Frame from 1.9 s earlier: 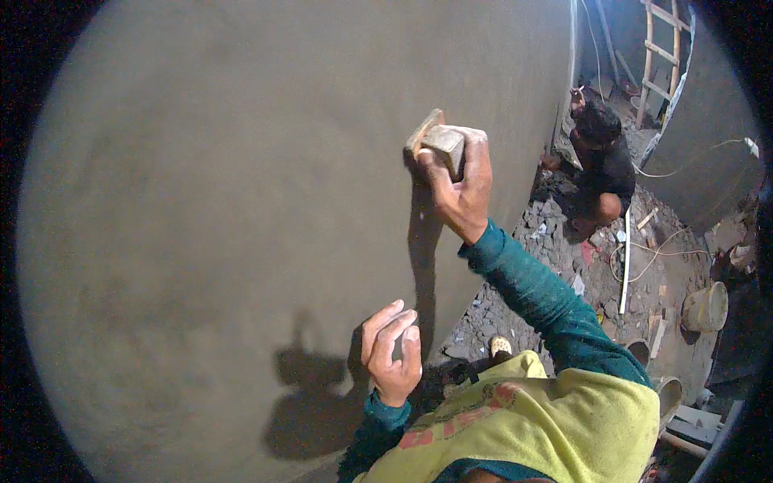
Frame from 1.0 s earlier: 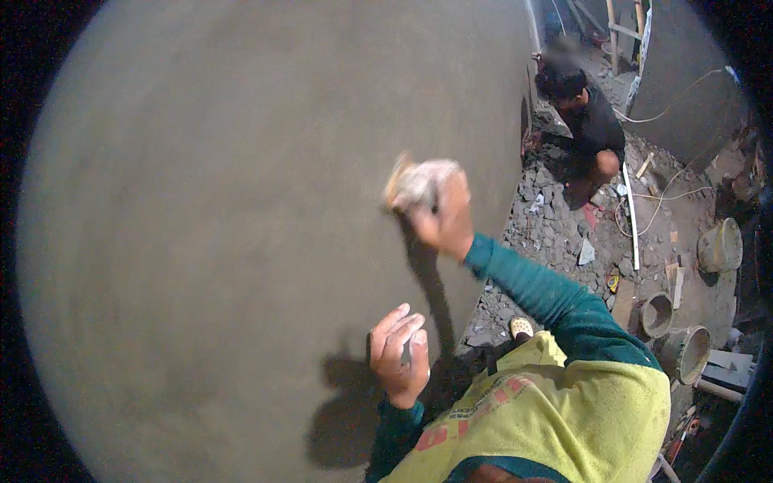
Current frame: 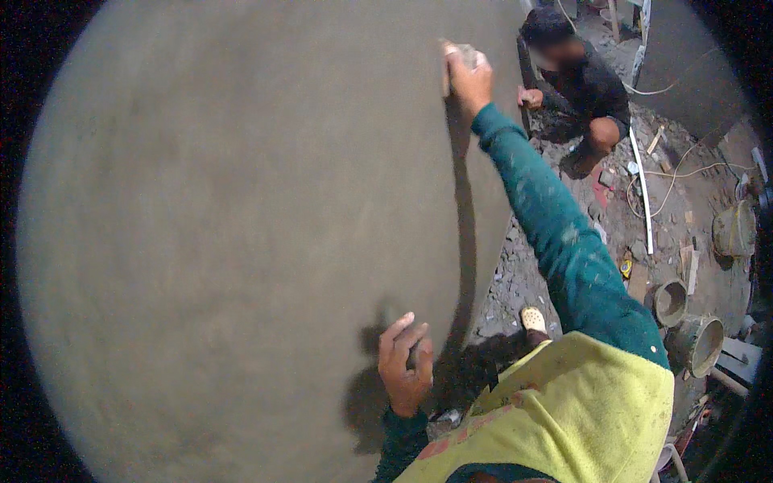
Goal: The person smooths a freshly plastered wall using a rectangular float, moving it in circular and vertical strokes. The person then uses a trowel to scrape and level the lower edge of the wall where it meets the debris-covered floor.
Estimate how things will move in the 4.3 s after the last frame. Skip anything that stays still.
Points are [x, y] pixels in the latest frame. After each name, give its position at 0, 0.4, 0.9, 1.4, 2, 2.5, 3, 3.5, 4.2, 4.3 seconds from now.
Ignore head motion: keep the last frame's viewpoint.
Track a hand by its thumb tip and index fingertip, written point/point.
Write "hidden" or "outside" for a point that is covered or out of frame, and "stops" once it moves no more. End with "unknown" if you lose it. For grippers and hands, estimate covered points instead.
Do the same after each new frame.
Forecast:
rectangular wooden plastering float: [458, 60] [436, 18] [402, 107] [455, 145] [423, 175] [392, 252] [386, 219] [367, 145] [383, 152] [407, 141]
left hand: [424, 342]/[422, 329] [418, 317]/[416, 305] [431, 324]/[428, 309] [432, 319]/[431, 303] [425, 321]/[423, 306] [415, 334]/[414, 321] [395, 336]/[394, 324] [386, 352]/[385, 340] [397, 369]/[398, 357] [400, 369]/[402, 357]
right hand: [445, 51]/[453, 52] [427, 9]/[434, 15] [394, 105]/[405, 88] [443, 146]/[453, 140] [419, 172]/[431, 164] [387, 262]/[398, 237] [376, 232]/[390, 220] [352, 149]/[370, 145] [375, 166]/[388, 149] [393, 144]/[408, 130]

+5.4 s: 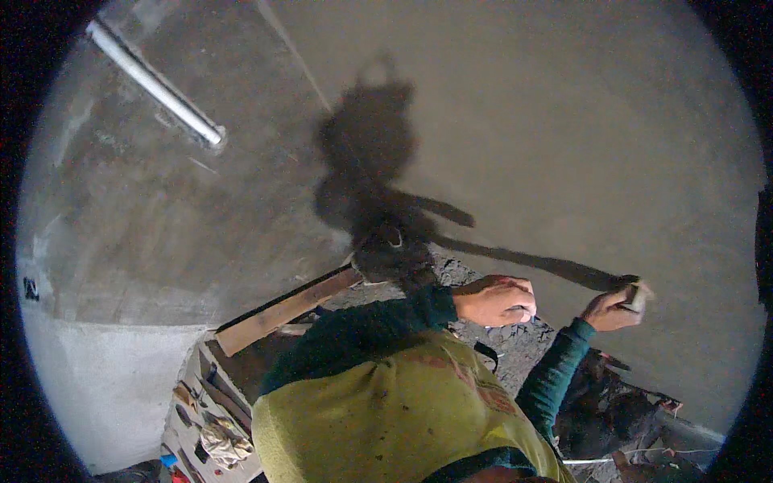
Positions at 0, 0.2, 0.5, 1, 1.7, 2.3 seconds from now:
rectangular wooden plastering float: [635, 297] [622, 338] [636, 375] [647, 406] [668, 469] hidden
left hand: [525, 322]/[528, 315] [563, 354]/[565, 346] [635, 355]/[634, 342] [669, 404]/[668, 388] unknown
right hand: [635, 291]/[644, 299] [626, 322]/[631, 326] [627, 375]/[629, 368] [634, 414]/[643, 405] [669, 464]/[667, 465] unknown

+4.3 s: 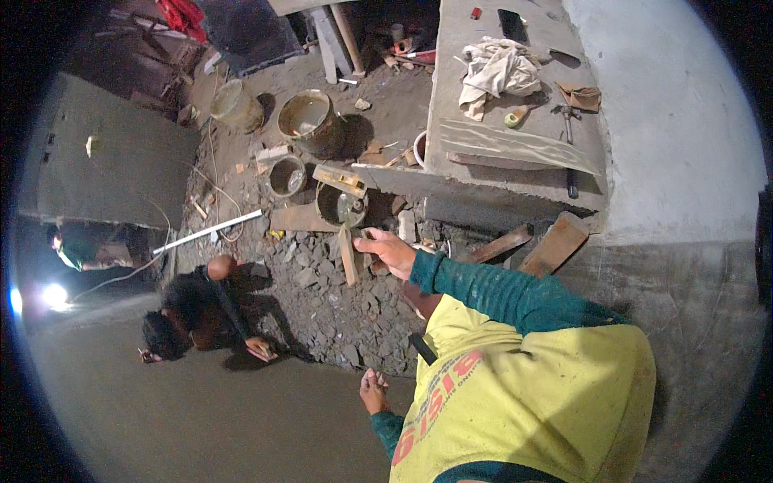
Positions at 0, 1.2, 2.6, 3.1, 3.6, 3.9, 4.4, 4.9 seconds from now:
rectangular wooden plastering float: [350, 252] [323, 285] [422, 479] outside outside [498, 470] outside outside
left hand: [370, 372]/[373, 368] [340, 300]/[327, 292] [427, 461]/[435, 469] unknown
right hand: [354, 242]/[351, 237] [337, 279]/[322, 260] [434, 476]/[414, 478] [461, 434]/[454, 431] [426, 421]/[422, 416] [422, 406]/[418, 401] [429, 402]/[424, 397] [416, 385]/[412, 376]

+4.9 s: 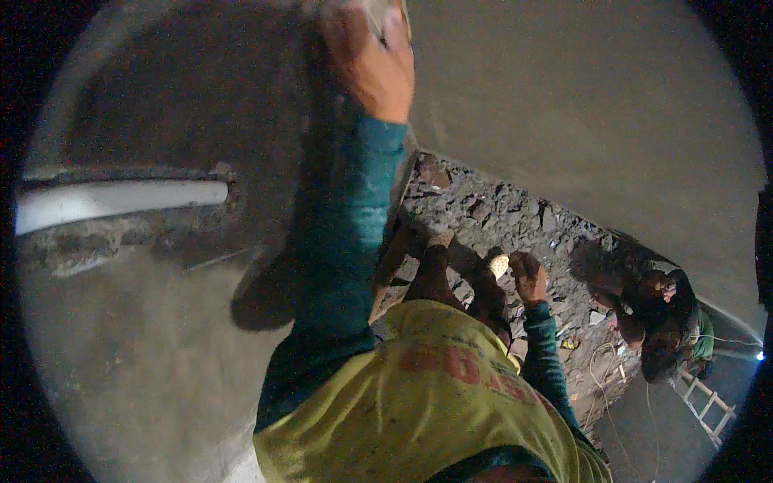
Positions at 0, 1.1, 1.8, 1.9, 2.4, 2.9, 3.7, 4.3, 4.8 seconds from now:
rectangular wooden plastering float: [382, 17] [548, 106] [599, 106] [705, 66] hidden hidden hidden hidden hidden
left hand: [402, 16]/outside [537, 107]/[519, 56] [493, 47]/[526, 25] [438, 13]/outside outside outside unknown
right hand: [513, 257]/[513, 258] [549, 154]/[514, 138] [628, 137]/[614, 70] unknown

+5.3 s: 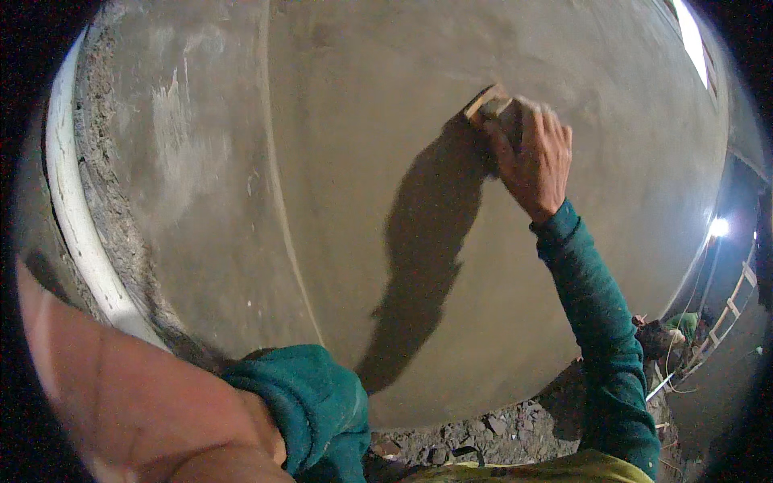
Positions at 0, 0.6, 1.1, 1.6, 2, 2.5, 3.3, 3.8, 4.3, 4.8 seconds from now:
rectangular wooden plastering float: [492, 109] [515, 116] [550, 113] [438, 65] [437, 78] [457, 94] [413, 62] outside outside [352, 29]
left hand: [190, 339]/[140, 259] [343, 263]/[286, 202] [383, 255]/[331, 197] unknown
right hand: [489, 118]/[512, 96] [515, 127]/[530, 108] [541, 128]/[556, 112] [453, 80]/[467, 50] [453, 92]/[465, 67] [459, 105]/[472, 79] [417, 72]/[421, 45] [411, 3]/outside outside [369, 32]/[355, 5]

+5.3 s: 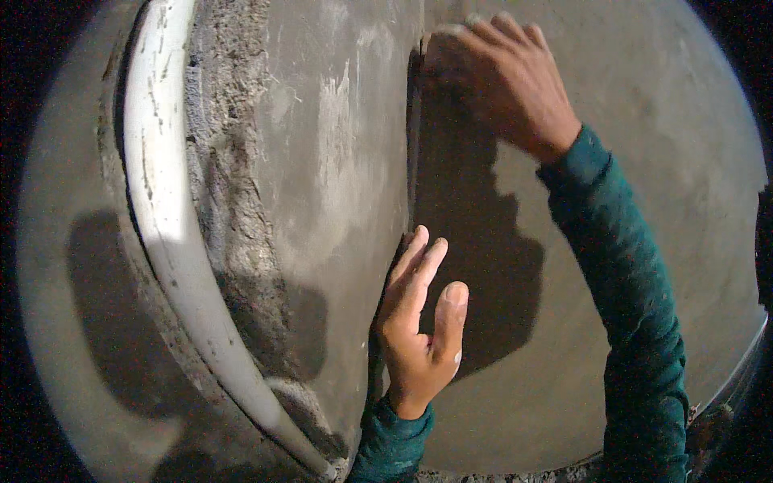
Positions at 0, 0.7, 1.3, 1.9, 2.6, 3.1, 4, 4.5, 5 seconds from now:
rectangular wooden plastering float: [437, 58] [459, 30] [448, 168] [417, 278] [497, 339] [461, 294] [408, 182] [402, 367] [361, 33]
left hand: [456, 287]/[437, 242] [479, 313]/[470, 276] [452, 319]/[450, 295] [443, 344]/[446, 318] [475, 309]/[476, 276] [466, 292]/[418, 243] [402, 177]/[383, 124] [400, 363]/[370, 344] outside
right hand: [462, 79]/[444, 38] [481, 54]/[470, 8] [465, 190]/[448, 143] [432, 317]/[417, 292] [530, 324]/[501, 296] [473, 358]/[439, 362] [432, 398]/[415, 408] [437, 440]/[432, 445] [441, 445]/[433, 451]

